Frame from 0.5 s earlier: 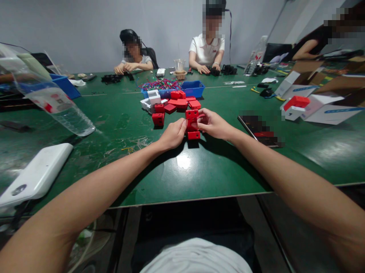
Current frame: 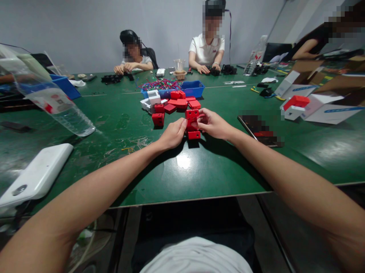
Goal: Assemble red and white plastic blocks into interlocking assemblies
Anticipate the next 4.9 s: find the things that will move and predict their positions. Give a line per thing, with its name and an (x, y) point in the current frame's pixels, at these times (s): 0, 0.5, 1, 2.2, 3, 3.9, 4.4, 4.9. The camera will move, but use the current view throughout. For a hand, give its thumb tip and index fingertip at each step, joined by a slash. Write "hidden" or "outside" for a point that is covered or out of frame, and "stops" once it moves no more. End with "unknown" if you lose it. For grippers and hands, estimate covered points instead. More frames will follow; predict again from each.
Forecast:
left hand: (188, 120)/(185, 130) (188, 120)/(185, 130) (193, 121)/(188, 123) (194, 129)/(185, 113) (195, 130)/(190, 115) (190, 121)/(183, 118) (191, 126)/(184, 117) (195, 128)/(187, 118)
right hand: (192, 127)/(195, 118) (191, 127)/(194, 119) (192, 120)/(192, 117) (196, 134)/(191, 118) (195, 136)/(192, 123) (193, 130)/(190, 120) (195, 131)/(192, 118) (196, 130)/(196, 120)

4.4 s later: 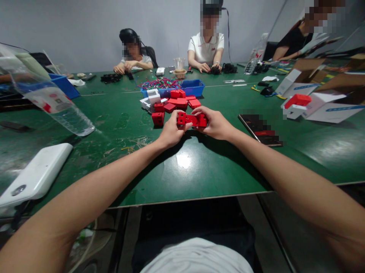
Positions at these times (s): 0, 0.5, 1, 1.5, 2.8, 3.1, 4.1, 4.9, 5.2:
red U-shaped block assembly: (192, 120) (193, 120) (197, 122) (201, 125) (199, 128) (193, 121) stops
left hand: (192, 125)/(185, 116) (196, 128)/(187, 117) (200, 130)/(195, 117) (200, 132)/(201, 116) (199, 133)/(199, 121) (198, 127)/(193, 117) (196, 133)/(185, 114) (194, 127)/(184, 117) (198, 128)/(186, 117)
right hand: (196, 130)/(192, 117) (197, 129)/(196, 119) (192, 131)/(194, 121) (193, 135)/(190, 125) (192, 132)/(190, 125) (195, 129)/(193, 123) (193, 115)/(197, 114) (198, 133)/(195, 118) (198, 134)/(195, 118)

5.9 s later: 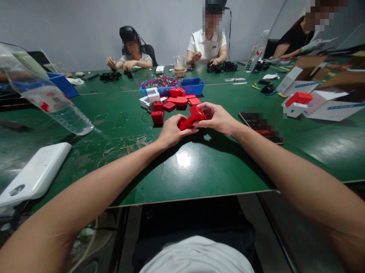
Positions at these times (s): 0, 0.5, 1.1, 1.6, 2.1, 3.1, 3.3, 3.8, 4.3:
left hand: (197, 131)/(188, 123) (197, 132)/(194, 119) (193, 131)/(188, 110) (194, 130)/(189, 109) (200, 131)/(193, 114) (198, 124)/(185, 110) (197, 126)/(185, 115) (191, 130)/(184, 120) (188, 127)/(182, 115)
right hand: (194, 127)/(195, 112) (192, 134)/(188, 114) (191, 131)/(184, 114) (188, 133)/(185, 113) (192, 135)/(187, 117) (198, 126)/(192, 114) stops

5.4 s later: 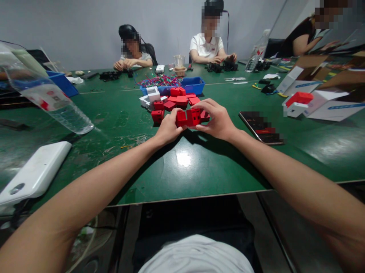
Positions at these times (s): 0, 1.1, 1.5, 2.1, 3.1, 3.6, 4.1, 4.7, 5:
red U-shaped block assembly: (188, 118) (187, 118) (186, 119) (187, 121) (187, 121) (186, 120) (185, 120) (191, 113) (198, 110)
left hand: (185, 127)/(184, 113) (179, 123)/(185, 104) (183, 118)/(185, 105) (185, 117)/(186, 109) (184, 114)/(180, 109) (184, 115)/(180, 109) (183, 116)/(179, 107) (192, 119)/(183, 107) (191, 126)/(189, 110)
right hand: (193, 126)/(191, 112) (189, 133)/(190, 126) (191, 132)/(187, 126) (186, 138)/(189, 128) (189, 137)/(191, 129) (188, 136)/(188, 128) (189, 132)/(188, 125) (203, 103)/(196, 110) (209, 90)/(200, 106)

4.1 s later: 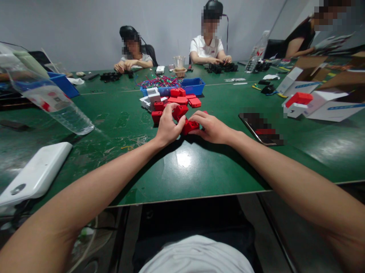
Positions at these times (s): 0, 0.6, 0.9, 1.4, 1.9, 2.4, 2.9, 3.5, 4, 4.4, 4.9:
red U-shaped block assembly: (185, 121) (191, 114) (198, 111) (192, 113) (194, 117) (192, 116) (190, 114) (190, 113) (190, 116) stops
left hand: (184, 117)/(179, 108) (192, 120)/(184, 108) (191, 127)/(189, 111) (191, 120)/(184, 112) (196, 125)/(189, 114) (191, 118)/(185, 110) (189, 115)/(182, 107) (191, 118)/(181, 106) (198, 127)/(189, 107) (197, 129)/(191, 109) (190, 119)/(186, 107)
right hand: (189, 133)/(188, 126) (202, 104)/(196, 111) (209, 91)/(200, 106) (199, 113)/(197, 110) (196, 128)/(195, 116) (193, 129)/(196, 120) (191, 124)/(194, 114) (192, 117)/(193, 114) (193, 131)/(190, 118) stops

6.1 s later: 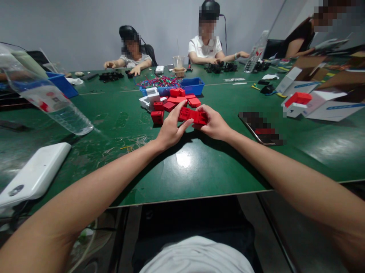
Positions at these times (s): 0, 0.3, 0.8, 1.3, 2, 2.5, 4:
left hand: (192, 121)/(187, 103) (189, 117)/(184, 110) (188, 114)/(188, 111) (189, 115)/(185, 107) (193, 122)/(184, 103) (196, 126)/(187, 109) (189, 129)/(186, 116)
right hand: (194, 127)/(197, 116) (197, 123)/(197, 115) (195, 127)/(196, 120) (194, 129)/(196, 123) (197, 127)/(193, 119) (198, 127)/(193, 114) (197, 131)/(185, 111)

